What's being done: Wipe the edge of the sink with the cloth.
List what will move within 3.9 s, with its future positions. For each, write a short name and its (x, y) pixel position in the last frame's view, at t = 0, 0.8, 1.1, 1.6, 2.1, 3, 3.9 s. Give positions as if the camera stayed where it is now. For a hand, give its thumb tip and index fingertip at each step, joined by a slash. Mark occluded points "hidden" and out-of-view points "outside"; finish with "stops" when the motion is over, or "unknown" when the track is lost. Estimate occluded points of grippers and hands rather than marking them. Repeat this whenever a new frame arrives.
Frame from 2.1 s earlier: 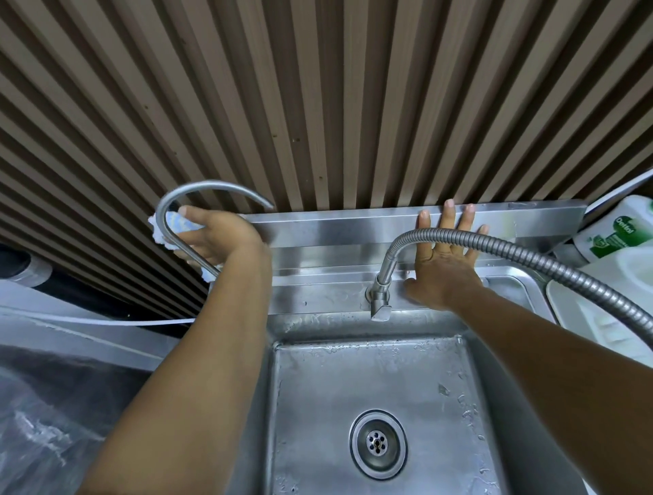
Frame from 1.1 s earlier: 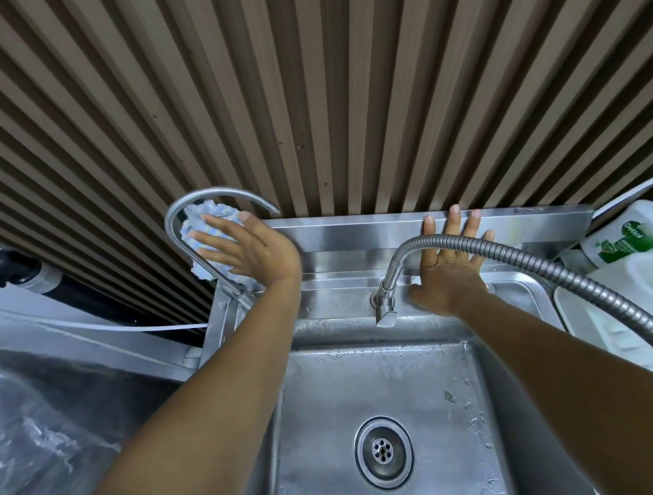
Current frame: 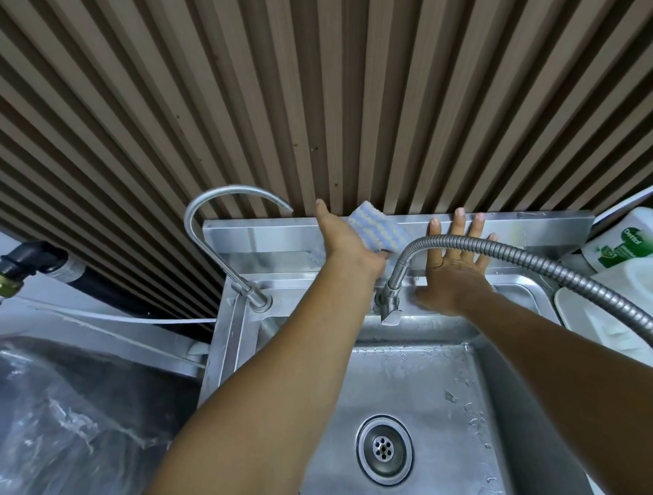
blue and white striped cloth: (369, 230) (336, 241) (238, 225) (326, 237) (228, 233) (228, 233) (330, 229)
left hand: (329, 196)/(362, 212) (364, 277)/(360, 240) (282, 223)/(239, 211) (368, 214)/(322, 225) (272, 217)/(230, 222) (256, 218)/(219, 233) (370, 258)/(371, 222)
right hand: (409, 287)/(444, 215) (435, 275)/(431, 216) (435, 277)/(429, 215) (439, 281)/(428, 216) (437, 285)/(427, 216) (434, 289)/(424, 216) (435, 291)/(426, 217)

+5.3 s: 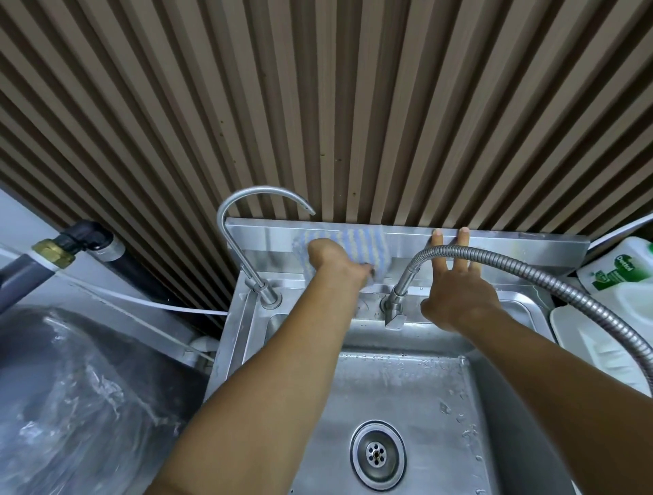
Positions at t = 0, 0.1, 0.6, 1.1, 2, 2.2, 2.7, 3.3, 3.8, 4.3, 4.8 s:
blue and white striped cloth: (349, 249) (315, 249) (321, 236) (275, 228) (270, 245) (236, 244) (366, 269) (333, 274) (251, 245) (228, 242) (272, 265)
left hand: (320, 231)/(340, 226) (293, 216)/(317, 231) (357, 259)/(333, 227) (303, 220)/(260, 214) (270, 215)/(269, 238) (259, 213)/(244, 254) (336, 242)/(345, 246) (353, 246)/(369, 247) (268, 234)/(255, 245) (247, 225)/(231, 240) (280, 242)/(264, 255)
right hand: (433, 302)/(436, 230) (433, 302)/(436, 230) (427, 303)/(435, 230) (437, 303)/(435, 231) (427, 294)/(436, 230) (429, 295)/(435, 232) (427, 295)/(435, 231) (411, 298)/(436, 234) (414, 299)/(436, 237) (412, 298)/(437, 237) (422, 297)/(437, 244)

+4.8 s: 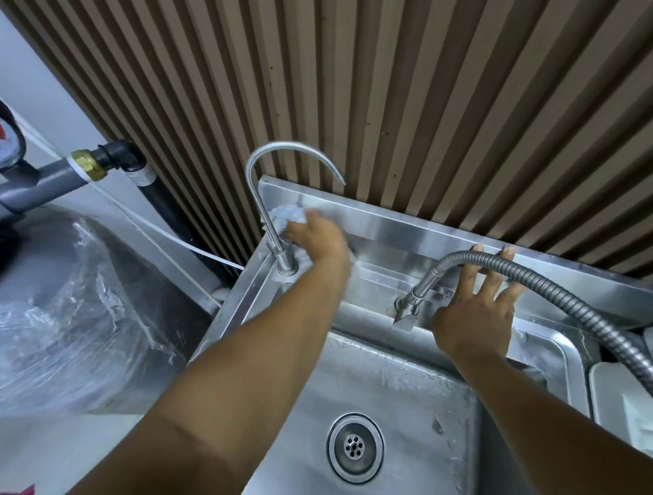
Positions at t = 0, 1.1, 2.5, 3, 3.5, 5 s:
blue and white striped cloth: (296, 233) (356, 284) (326, 271) (330, 273) (324, 279) (322, 314)
left hand: (309, 211)/(291, 221) (372, 341)/(380, 284) (323, 311)/(327, 257) (321, 308)/(322, 253) (314, 308)/(328, 270) (312, 287)/(305, 291)
right hand: (443, 306)/(476, 252) (407, 357)/(443, 296) (395, 375)/(437, 302) (396, 373)/(436, 300) (397, 375)/(436, 301) (397, 368)/(439, 298)

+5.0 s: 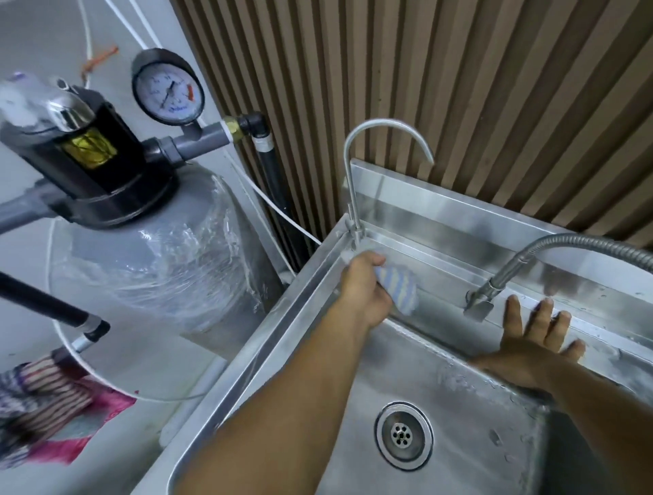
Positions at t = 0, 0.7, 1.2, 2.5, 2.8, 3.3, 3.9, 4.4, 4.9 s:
blue and white striped cloth: (394, 286) (333, 249) (337, 230) (340, 246) (306, 292) (343, 246) (327, 256) (298, 302) (326, 259)
left hand: (388, 260)/(382, 262) (336, 292)/(335, 258) (328, 258)/(344, 253) (346, 268)/(342, 242) (319, 329)/(310, 298) (346, 256)/(344, 232) (335, 265)/(326, 243) (321, 334)/(302, 301) (342, 275)/(337, 266)
right hand: (460, 356)/(515, 295) (360, 306)/(358, 268) (353, 294)/(343, 247) (370, 269)/(374, 235) (376, 267)/(374, 233) stops

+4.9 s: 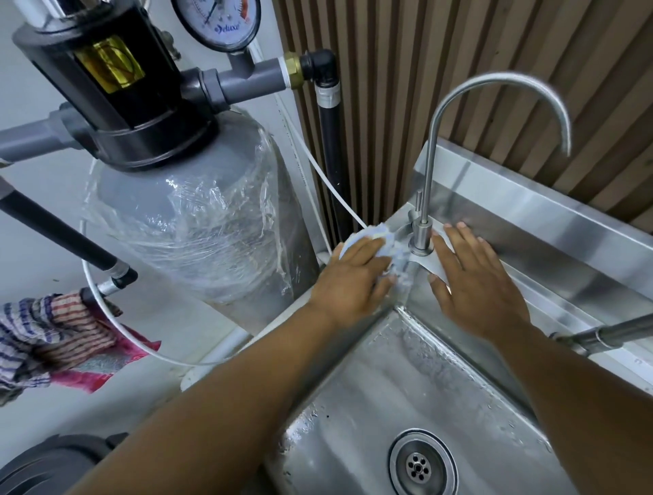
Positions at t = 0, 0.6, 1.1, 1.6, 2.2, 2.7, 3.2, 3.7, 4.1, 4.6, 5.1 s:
blue and white striped cloth: (375, 253) (385, 231) (367, 272) (393, 245) (382, 240) (323, 303) (377, 253) (322, 305) (369, 260) (346, 279) (333, 290)
left hand: (391, 276)/(387, 264) (402, 251)/(392, 219) (370, 312)/(374, 295) (396, 274)/(407, 240) (379, 279)/(388, 249) (331, 332)/(330, 308) (372, 272)/(386, 247) (324, 337)/(327, 315) (373, 294)/(380, 266) (355, 310)/(355, 273) (337, 330)/(340, 290)
right hand: (437, 275)/(441, 235) (437, 275)/(442, 235) (438, 274)/(441, 236) (437, 274)/(442, 236) (438, 276)/(441, 237) (437, 277)/(419, 251) stops

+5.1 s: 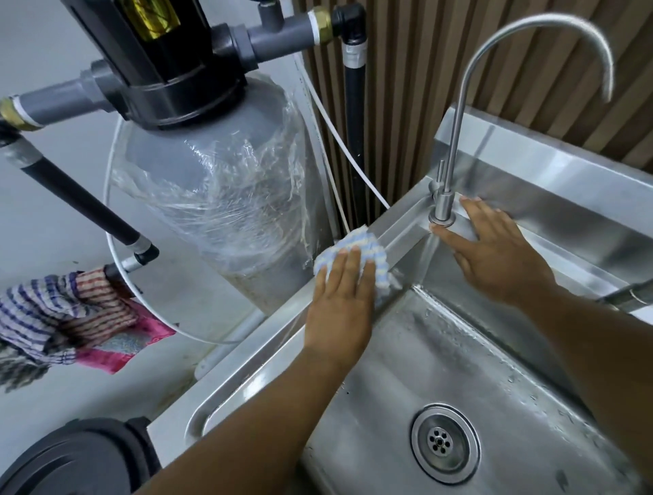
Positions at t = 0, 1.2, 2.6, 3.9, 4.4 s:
blue and white striped cloth: (354, 263) (362, 251) (386, 239) (352, 266) (400, 229)
left hand: (358, 304)/(361, 263) (375, 282)/(367, 251) (388, 275)/(396, 236) (352, 305)/(356, 273) (400, 266)/(411, 225)

